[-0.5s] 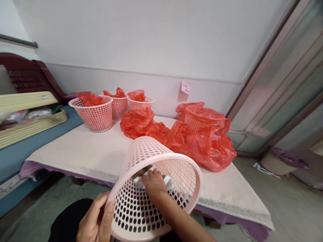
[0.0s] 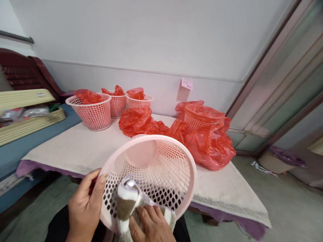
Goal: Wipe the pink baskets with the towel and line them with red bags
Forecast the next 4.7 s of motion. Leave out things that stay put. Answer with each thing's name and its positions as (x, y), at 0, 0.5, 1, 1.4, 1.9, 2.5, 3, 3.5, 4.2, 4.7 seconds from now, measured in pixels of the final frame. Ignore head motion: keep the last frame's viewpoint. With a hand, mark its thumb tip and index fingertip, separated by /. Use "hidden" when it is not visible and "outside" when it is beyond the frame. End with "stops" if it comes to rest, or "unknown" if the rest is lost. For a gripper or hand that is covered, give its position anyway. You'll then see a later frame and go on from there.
pink plastic mesh basket: (147, 179) (148, 175) (149, 182) (146, 176) (147, 179) (146, 180) (148, 176) (143, 178) (139, 177) (145, 166)
brown and white striped towel: (134, 204) (124, 195) (149, 179) (136, 202) (122, 193) (131, 186) (135, 202) (131, 200) (124, 199) (125, 184)
left hand: (107, 177)/(106, 172) (110, 195)/(109, 189) (109, 198)/(107, 190) (111, 166)/(110, 165) (109, 192)/(107, 187) (108, 188)/(109, 181) (117, 172)/(115, 168) (106, 190)/(105, 186) (102, 169)/(101, 164) (114, 190)/(111, 181)
right hand: (132, 223)/(128, 217) (118, 225)/(115, 195) (143, 181)/(140, 176) (131, 220)/(129, 211) (117, 224)/(112, 194) (137, 196)/(132, 190) (133, 216)/(129, 204) unknown

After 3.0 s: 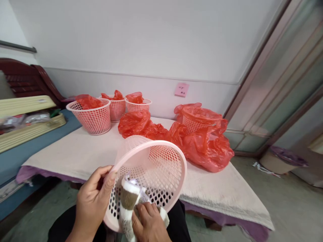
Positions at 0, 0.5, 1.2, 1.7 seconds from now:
pink plastic mesh basket: (145, 177) (141, 180) (136, 179) (144, 168)
brown and white striped towel: (134, 204) (129, 203) (123, 202) (124, 187)
left hand: (115, 174)/(114, 170) (105, 192)/(104, 188) (101, 172)/(99, 167) (113, 192)/(109, 184)

